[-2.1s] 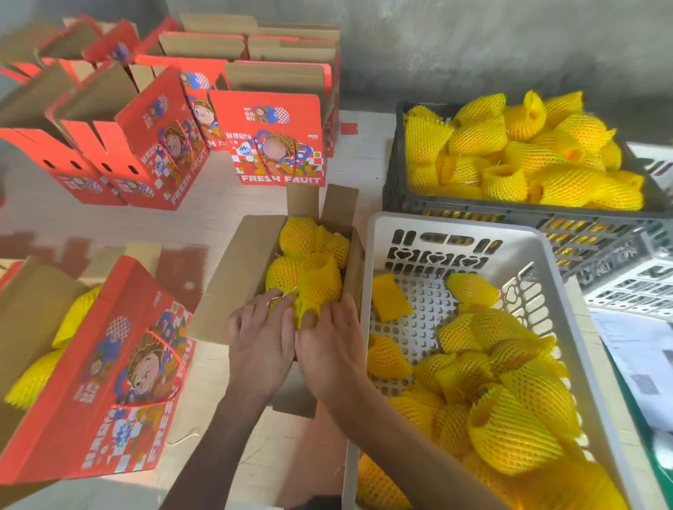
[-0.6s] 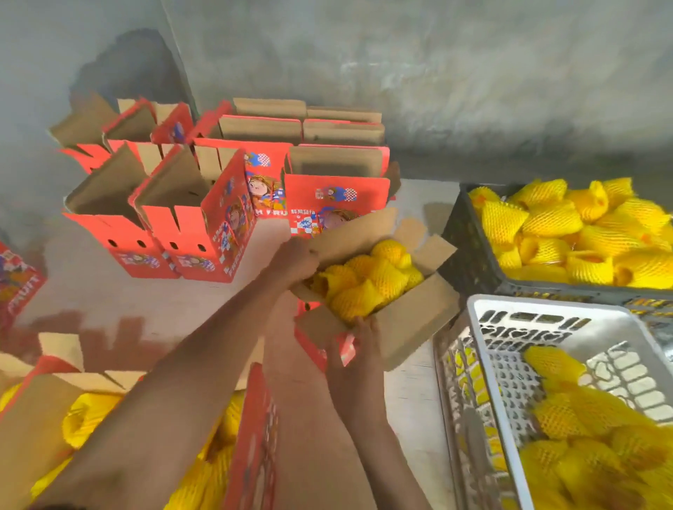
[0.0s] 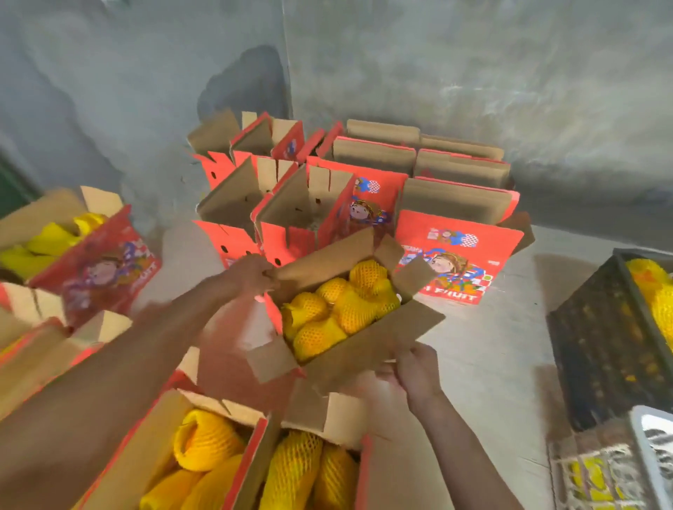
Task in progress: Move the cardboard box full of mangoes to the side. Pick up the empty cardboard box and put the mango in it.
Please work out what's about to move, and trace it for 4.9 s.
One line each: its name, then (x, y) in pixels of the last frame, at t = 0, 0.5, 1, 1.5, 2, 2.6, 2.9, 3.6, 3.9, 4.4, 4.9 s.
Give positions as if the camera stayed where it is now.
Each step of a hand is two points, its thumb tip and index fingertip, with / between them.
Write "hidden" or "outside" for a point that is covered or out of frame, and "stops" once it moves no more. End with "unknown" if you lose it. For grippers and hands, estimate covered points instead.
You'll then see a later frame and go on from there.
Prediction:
red cardboard fruit box: (342, 315) (222, 311) (195, 302) (175, 271) (106, 273) (104, 272) (96, 272) (218, 317) stops
red cardboard fruit box: (305, 216) (305, 216) (305, 216) (305, 216) (305, 216) (305, 216) (305, 216) (305, 216) (305, 230) (336, 303) (525, 459)
left hand: (269, 286)/(261, 293) (136, 308)/(136, 313) (119, 306)/(117, 312) (92, 261)/(107, 257) (21, 267)/(24, 269) (65, 278)/(67, 293) (112, 297)/(122, 293) (310, 256)/(317, 258) (310, 226)/(302, 216) (362, 264)/(355, 260) outside
right hand: (389, 347)/(382, 349) (254, 299)/(248, 323) (242, 265)/(248, 278) (217, 240)/(213, 249) (118, 269)/(119, 267) (80, 310)/(85, 322) (72, 351)/(90, 357) (313, 294)/(315, 265) (345, 287)/(353, 262) (399, 313)/(398, 291) (644, 469)/(619, 467)

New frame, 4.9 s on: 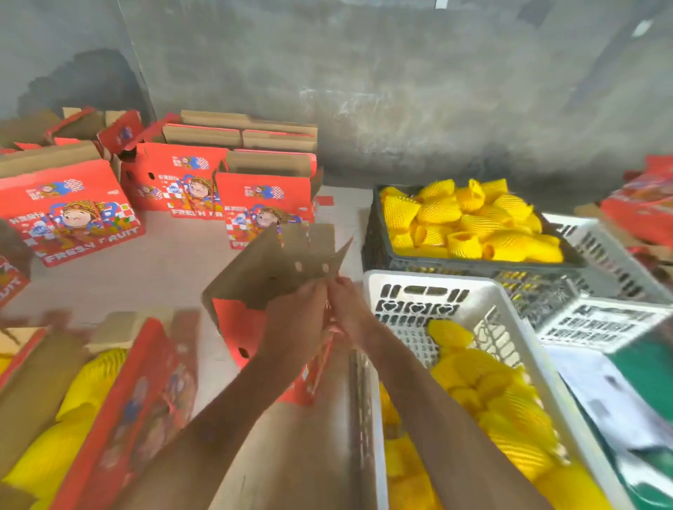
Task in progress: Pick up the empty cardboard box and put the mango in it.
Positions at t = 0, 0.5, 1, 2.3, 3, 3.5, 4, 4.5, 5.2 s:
red cardboard fruit box: (279, 310) (272, 367) (286, 374) (318, 379) stops
mango in yellow foam net: hidden hidden hidden (440, 370) (335, 321) (326, 334) (319, 345) (312, 356) (312, 356)
mango in yellow foam net: hidden hidden hidden (467, 342) (372, 319) (354, 357) (339, 389) (342, 373) (346, 349)
mango in yellow foam net: hidden hidden hidden hidden hidden hidden hidden (403, 378) (409, 332)
left hand: (329, 314)/(324, 301) (320, 368)/(324, 366) (329, 383)/(328, 388) (487, 412)/(468, 394) (352, 324)/(318, 309) (306, 352)/(302, 331) (301, 362)/(302, 352) (382, 349)/(366, 345) (368, 361)/(368, 371)
right hand: (321, 280)/(313, 286) (330, 378)/(331, 368) (342, 378)/(333, 352) (461, 334)/(476, 327) (362, 305)/(368, 291) (323, 349)/(314, 328) (320, 352)/(311, 348) (396, 385)/(413, 359) (411, 322)/(419, 343)

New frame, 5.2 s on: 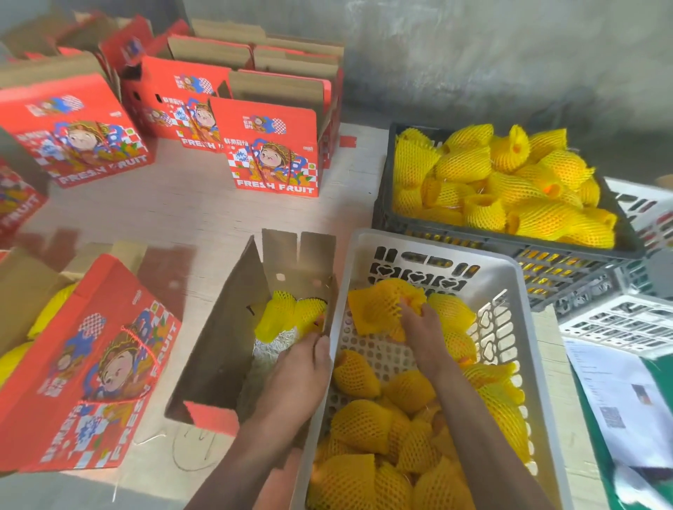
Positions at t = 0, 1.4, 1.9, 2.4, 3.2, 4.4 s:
mango in yellow foam net: hidden hidden (316, 349) (301, 318) (255, 326) (264, 388)
mango in yellow foam net: (389, 307) hidden (359, 292) (365, 301) (282, 312) (298, 362)

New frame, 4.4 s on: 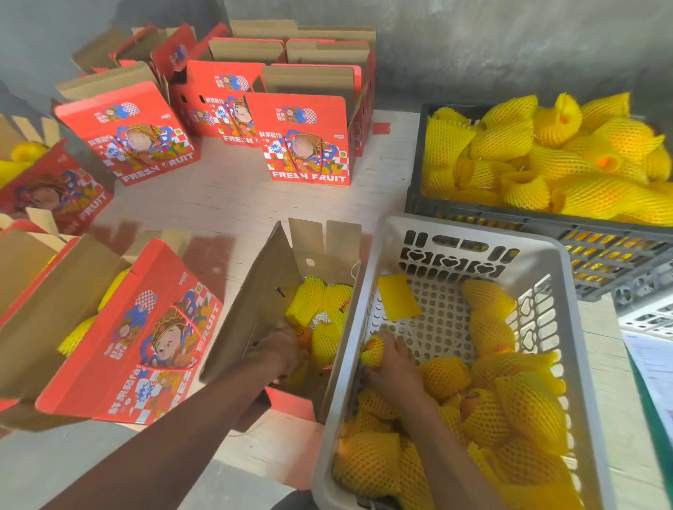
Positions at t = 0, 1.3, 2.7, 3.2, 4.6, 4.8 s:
mango in yellow foam net: (294, 366) (337, 334) (311, 305) (305, 341) hidden hidden
mango in yellow foam net: (372, 352) (381, 351) hidden (379, 351) (335, 323) (284, 320)
mango in yellow foam net: (385, 394) (385, 394) (385, 394) (385, 394) (358, 259) (302, 257)
left hand: (305, 352)/(285, 334) (339, 338)/(340, 312) (315, 272)/(342, 296) (310, 329)/(281, 299) (305, 302)/(341, 308) (296, 298)/(317, 292)
right hand: (363, 368)/(377, 331) (398, 262)/(388, 257) (333, 283)/(329, 301) (372, 359)/(398, 327) (334, 272)/(383, 236) (280, 272)/(322, 238)

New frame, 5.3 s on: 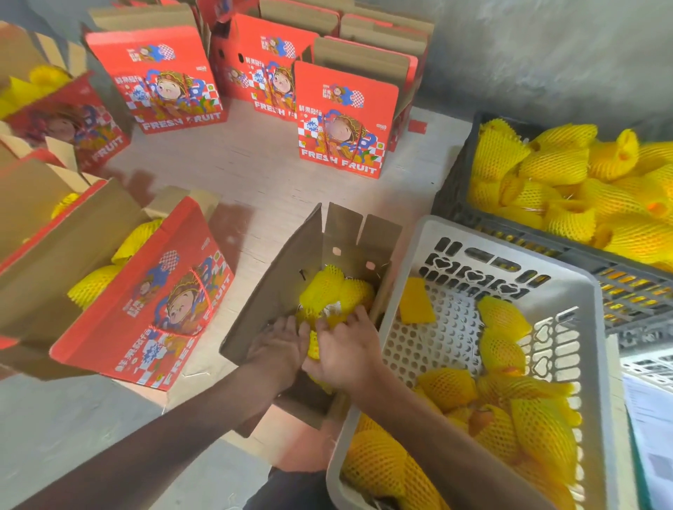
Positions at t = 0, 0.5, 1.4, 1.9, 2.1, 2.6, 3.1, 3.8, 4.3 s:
mango in yellow foam net: (308, 343) hidden hidden hidden hidden (285, 364) stops
mango in yellow foam net: hidden (448, 387) (426, 404) (425, 356) (432, 288) (371, 255) (362, 285) (363, 300) (353, 295)
left hand: (285, 359)/(299, 322) (304, 353)/(301, 348) (400, 327)/(406, 331) (386, 314)/(389, 309) (377, 255)/(394, 275) (379, 274)/(375, 223) (349, 306)/(374, 270) (355, 330)/(367, 276) (352, 310)/(336, 271)
right hand: (305, 350)/(325, 329) (320, 366)/(323, 351) (394, 426)/(419, 374) (397, 354)/(411, 328) (393, 309)/(423, 251) (432, 255)/(446, 242) (447, 355)/(455, 353) (489, 338)/(522, 300) (485, 328)/(507, 298)

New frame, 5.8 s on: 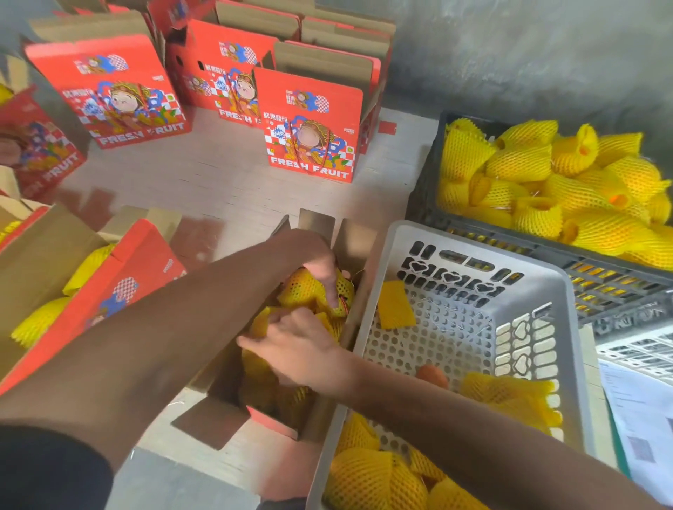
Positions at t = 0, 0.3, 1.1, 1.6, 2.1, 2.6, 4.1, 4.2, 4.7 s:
mango in yellow foam net: (263, 331) (276, 327) stops
mango in yellow foam net: (505, 389) (505, 389) (494, 404) (495, 427) (422, 316) (256, 390) (292, 382) stops
bare orange fruit: (431, 376) (431, 376) (431, 376) (431, 376) (431, 376) (431, 376) (452, 358) (459, 373) (499, 381)
right hand: (271, 366)/(234, 330) (276, 341)/(265, 313) (474, 414)/(473, 378) (471, 422)/(470, 380) (399, 288)/(397, 258) (259, 387)/(252, 371) (493, 411)/(481, 389) (495, 425)/(495, 404) (496, 386)/(495, 367)

